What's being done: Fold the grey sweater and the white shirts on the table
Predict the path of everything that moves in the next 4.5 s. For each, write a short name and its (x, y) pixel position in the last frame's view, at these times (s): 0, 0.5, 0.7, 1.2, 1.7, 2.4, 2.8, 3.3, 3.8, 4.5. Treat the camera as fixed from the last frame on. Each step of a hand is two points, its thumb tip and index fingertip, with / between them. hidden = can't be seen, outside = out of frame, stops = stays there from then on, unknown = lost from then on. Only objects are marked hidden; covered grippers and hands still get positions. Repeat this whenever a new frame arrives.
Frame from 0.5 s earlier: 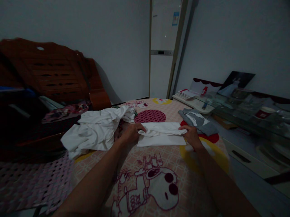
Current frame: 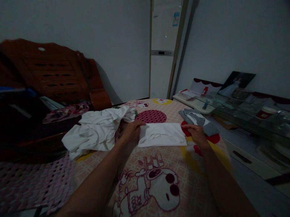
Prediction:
left hand: (140, 127)/(145, 127) (156, 137)/(158, 127) (159, 138)/(161, 128) (160, 143)/(163, 132) (161, 142)/(164, 131) (160, 142)/(164, 133) (160, 143)/(164, 133) (160, 142)/(164, 133) (170, 140)/(174, 137) (178, 138)/(179, 138)

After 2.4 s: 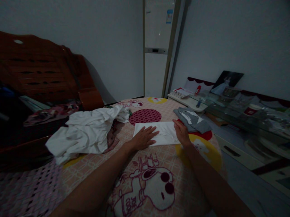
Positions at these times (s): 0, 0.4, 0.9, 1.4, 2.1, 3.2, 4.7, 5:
left hand: (155, 142)/(159, 133) (155, 142)/(159, 132) (155, 142)/(159, 132) (165, 139)/(169, 135) (173, 137)/(174, 137) (173, 134)/(173, 135) stops
right hand: (175, 124)/(171, 120) (181, 123)/(177, 121) (181, 125)/(180, 128) (179, 138)/(183, 142) (180, 142)/(182, 141) (177, 138)/(180, 137) (176, 138)/(178, 137) (175, 137)/(178, 136)

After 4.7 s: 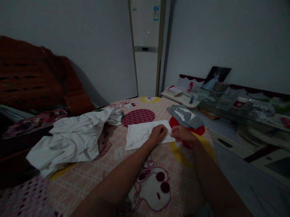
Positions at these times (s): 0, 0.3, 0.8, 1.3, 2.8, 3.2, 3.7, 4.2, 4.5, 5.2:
left hand: (166, 131)/(166, 132) (167, 131)/(166, 132) (169, 136)/(170, 136) (169, 138)/(173, 139) (167, 140)/(172, 140) (151, 121)/(154, 120) (133, 127)/(130, 127) (134, 128)/(129, 129) (134, 129)/(128, 129) (132, 131)/(127, 132)
right hand: (170, 136)/(172, 135) (169, 135)/(172, 134) (175, 137)/(174, 136) (175, 136)/(176, 137) (171, 132)/(172, 133) (171, 135)/(171, 135) (172, 127)/(171, 128) (166, 126)/(166, 123) (166, 127)/(166, 124) unknown

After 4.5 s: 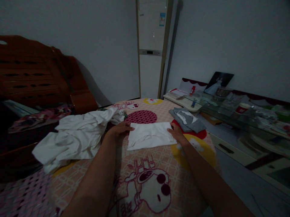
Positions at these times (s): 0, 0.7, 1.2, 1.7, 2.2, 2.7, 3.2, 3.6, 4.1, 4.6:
white shirt: (152, 135) (152, 135) (158, 129) (189, 113) (189, 118) stops
white shirt: (85, 122) (85, 122) (85, 122) (85, 122) (85, 122) (85, 122) (90, 125) (95, 126) (93, 124) (93, 124)
left hand: (136, 130)/(131, 129) (134, 131)/(129, 132) (140, 120)/(140, 120) (175, 102)/(179, 97) (180, 115)/(182, 114) (160, 124)/(162, 122) (113, 121)/(116, 115) (99, 122)/(101, 119) (112, 118)/(113, 115) (102, 121)/(102, 118)

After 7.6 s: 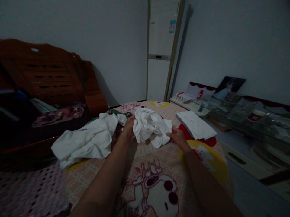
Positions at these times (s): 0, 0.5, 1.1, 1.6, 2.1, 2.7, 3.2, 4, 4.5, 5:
white shirt: (151, 127) (148, 126) (149, 125) (147, 125) (151, 127) (152, 130) (152, 131) (149, 132) (148, 132) (147, 133)
right hand: (166, 134)/(168, 133) (178, 126)/(178, 128) (176, 127)/(176, 125) (173, 129)/(174, 127) (187, 127)/(189, 126) (184, 131)/(182, 128) (182, 132)/(178, 131) (181, 132)/(176, 130) (176, 131)/(174, 127) (174, 132)/(174, 130)

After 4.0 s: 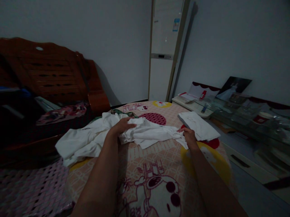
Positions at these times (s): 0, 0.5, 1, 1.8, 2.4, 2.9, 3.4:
white shirt: (151, 133) (150, 132) (149, 134) (151, 128) (152, 136) (155, 133) (166, 140)
left hand: (135, 125)/(136, 120) (130, 127)/(131, 125) (130, 125)/(130, 124) (124, 116)/(124, 106) (136, 127)/(135, 115) (137, 128)/(136, 124) (153, 135)/(155, 133)
right hand: (184, 133)/(179, 132) (178, 132)/(176, 128) (177, 133)/(176, 131) (185, 127)/(187, 126) (175, 138)/(176, 126) (181, 128)/(181, 125) (189, 127)/(185, 127)

